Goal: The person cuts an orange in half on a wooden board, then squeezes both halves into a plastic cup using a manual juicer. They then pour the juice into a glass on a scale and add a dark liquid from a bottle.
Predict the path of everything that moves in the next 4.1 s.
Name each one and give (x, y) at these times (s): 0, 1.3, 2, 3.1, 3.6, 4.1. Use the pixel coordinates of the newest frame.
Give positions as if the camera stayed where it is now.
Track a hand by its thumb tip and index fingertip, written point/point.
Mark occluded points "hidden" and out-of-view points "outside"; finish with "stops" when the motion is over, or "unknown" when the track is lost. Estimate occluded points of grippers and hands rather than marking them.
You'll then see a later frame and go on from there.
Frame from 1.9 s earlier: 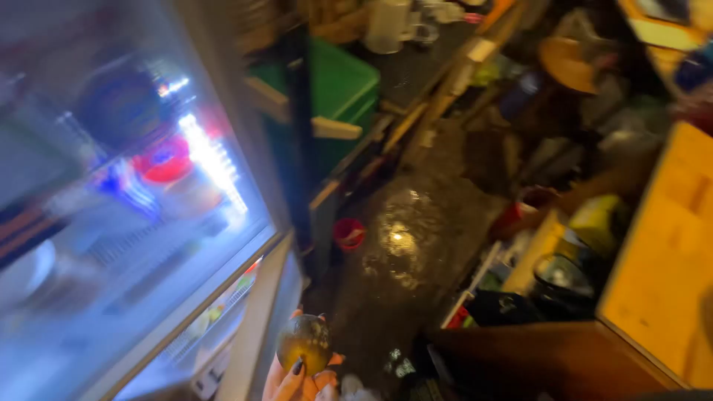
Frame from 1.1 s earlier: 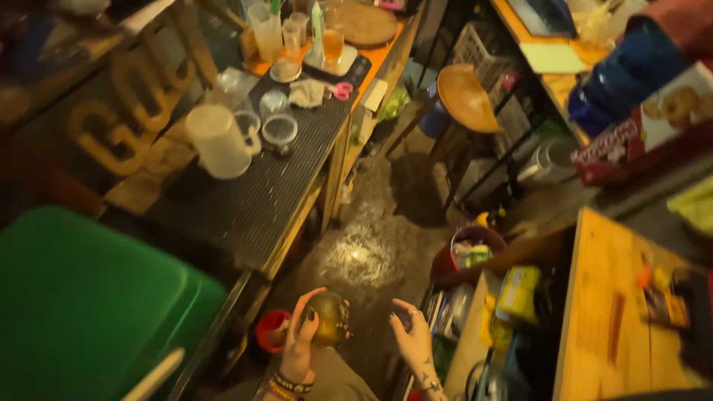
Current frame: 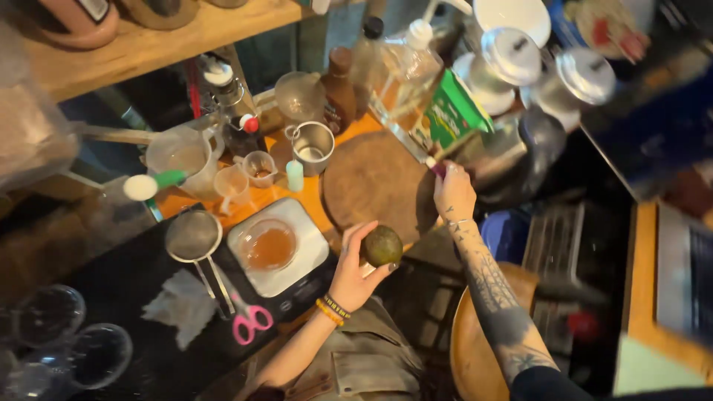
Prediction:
green-skinned orange / orange half: (382, 246) (383, 185) (389, 186) (413, 170) (413, 170) (403, 181)
knife with pink handle: (410, 143) (401, 207) (387, 200) (462, 248) (422, 154) (427, 165)
translucent plastic shaker cup: (300, 98) (300, 98) (300, 98) (300, 98) (300, 98) (296, 73)
left hand: (392, 266)/(373, 223) (393, 205)/(375, 185) (395, 208)/(379, 189) (370, 222)/(353, 198) (340, 119)/(291, 74) (321, 96)/(263, 52)
right hand: (438, 178)/(444, 168) (417, 222)/(423, 227) (401, 225)/(407, 218) (468, 260)/(469, 248) (443, 192)/(448, 165) (397, 206)/(406, 163)

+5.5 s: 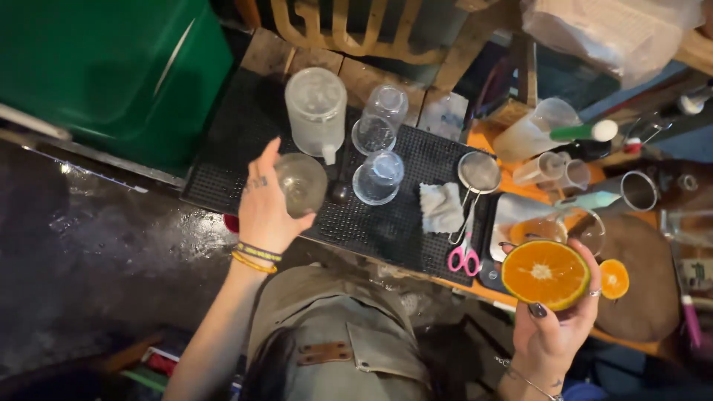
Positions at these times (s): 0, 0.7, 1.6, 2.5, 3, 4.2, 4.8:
green-skinned orange / orange half: (546, 274) (504, 306) (478, 279) (561, 344) (567, 326) (554, 308) (350, 160)
translucent plastic shaker cup: (299, 185) (286, 195) stops
frosted plastic pitcher: (316, 111) (316, 111) (308, 106) (239, 74) stops
clear plastic cup: (380, 119) (380, 119) (380, 119) (385, 96) (303, 94) stops
clear plastic cup: (379, 177) (379, 177) (379, 177) (379, 177) (379, 177) (372, 121) (372, 119)
left hand: (313, 217)/(275, 144) (452, 231)/(455, 213) (306, 126)/(299, 39) (376, 104)/(398, 62) (316, 120)/(345, 37) (377, 121)/(415, 59) (256, 173)/(255, 138)
right hand: (535, 306)/(573, 244) (472, 272)/(525, 202) (476, 313)/(536, 251) (544, 367)/(603, 331) (552, 351)/(606, 313) (532, 329)/(585, 284) (336, 193)/(362, 121)

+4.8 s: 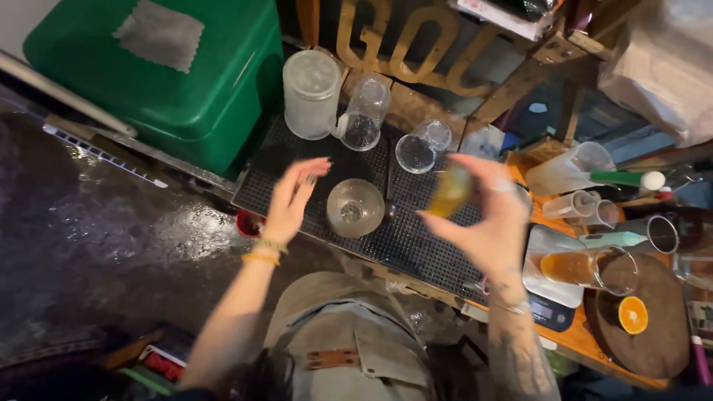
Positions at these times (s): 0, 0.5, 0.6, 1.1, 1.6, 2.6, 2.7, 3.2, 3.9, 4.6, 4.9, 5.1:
green-skinned orange / orange half: (450, 192) (637, 320) (662, 351) (710, 369) (640, 290) (376, 202) (375, 201) (376, 201) (406, 177) (392, 192) stops
translucent plastic shaker cup: (355, 208) (355, 208) (355, 208) (355, 208) (355, 208) (366, 211) (365, 211) (369, 210) (380, 205) stops
black long-handled spoon: (390, 195) (438, 209) (448, 212) (495, 226) (484, 207) stops
left hand: (330, 188)/(329, 156) (395, 208)/(401, 206) (405, 212)/(401, 213) (524, 219)/(506, 206) (493, 246)/(477, 220) (384, 244)/(360, 179) (382, 249)/(354, 177) (379, 235)/(363, 190) stops
right hand: (420, 217)/(456, 156) (592, 327)/(670, 292) (614, 355)/(700, 326) (664, 375)/outside (603, 305)/(648, 257) (374, 228)/(381, 190) (373, 226)/(381, 190) (369, 217)/(386, 199) (390, 201)/(401, 161) (371, 197)/(391, 184) (372, 196)/(387, 189) (372, 191)/(385, 183)

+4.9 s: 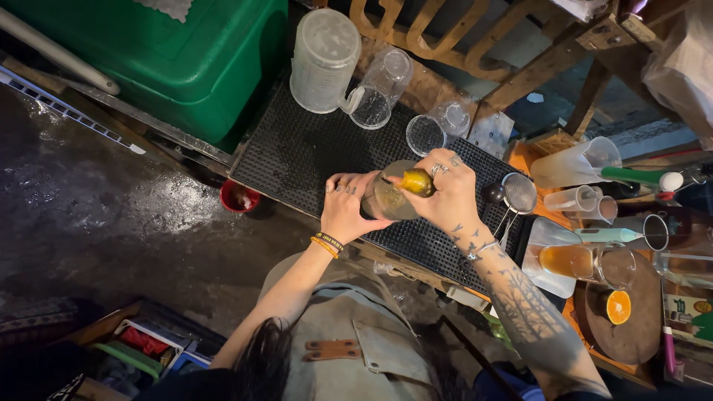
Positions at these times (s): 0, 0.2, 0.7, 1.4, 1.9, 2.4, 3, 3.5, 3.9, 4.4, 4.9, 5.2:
green-skinned orange / orange half: (418, 182) (419, 177) (439, 165) (412, 180) (407, 183) (445, 160) (429, 180) (427, 180) (437, 165) (440, 173) stops
right hand: (395, 182)/(413, 176) (397, 177)/(412, 169) (417, 194)/(438, 149) (404, 192)/(413, 169) (395, 192)/(415, 181) (428, 186)/(436, 152) (408, 189)/(432, 167) (404, 181)/(431, 183) (422, 166)/(427, 158) (420, 193)/(446, 158) (423, 178)/(444, 188) (431, 172)/(436, 178)

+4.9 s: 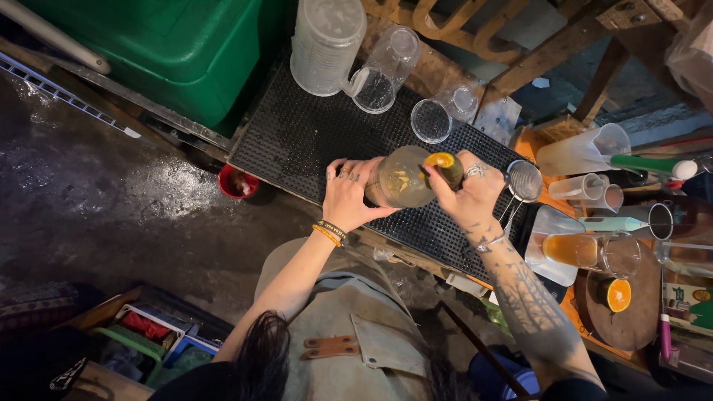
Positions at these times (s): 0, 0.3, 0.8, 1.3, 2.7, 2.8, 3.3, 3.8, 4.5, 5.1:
green-skinned orange / orange half: (443, 168) (446, 164) (457, 154) (437, 169) (443, 162) (441, 164) (440, 162) (454, 153) (444, 161) (461, 156)
right hand: (429, 165)/(450, 175) (438, 158)/(442, 165) (426, 181)/(458, 141) (418, 167)/(438, 165) (423, 164)/(436, 158) (421, 163)/(435, 160) (422, 155)/(433, 171) (425, 178)/(445, 151) (434, 155)/(450, 183) (434, 172)/(451, 143)

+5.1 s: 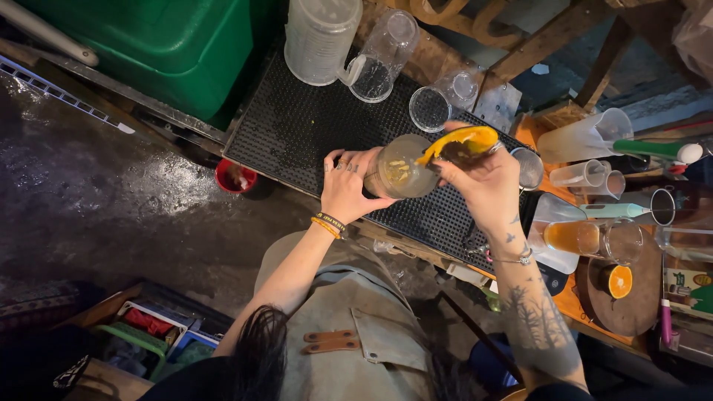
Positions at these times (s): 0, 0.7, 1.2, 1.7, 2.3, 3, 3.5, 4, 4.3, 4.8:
green-skinned orange / orange half: (460, 145) (428, 156) (453, 148) (452, 141) (439, 153) (441, 143) (433, 142) (424, 155) (442, 167) (480, 143)
left hand: (396, 200)/(379, 151) (391, 200)/(378, 151) (393, 202)/(378, 150) (395, 201)/(379, 150) (394, 201)/(378, 152) (407, 216)/(362, 131) (434, 197)/(391, 119) (430, 192)/(406, 135) stops
right hand: (432, 162)/(449, 132) (424, 151)/(438, 167) (445, 150)/(446, 156) (439, 157)/(446, 144) (435, 150)/(447, 176) (428, 162)/(437, 147) (429, 141)/(444, 163) (412, 157)/(447, 178) (434, 173)/(472, 185) (471, 147)/(472, 162)

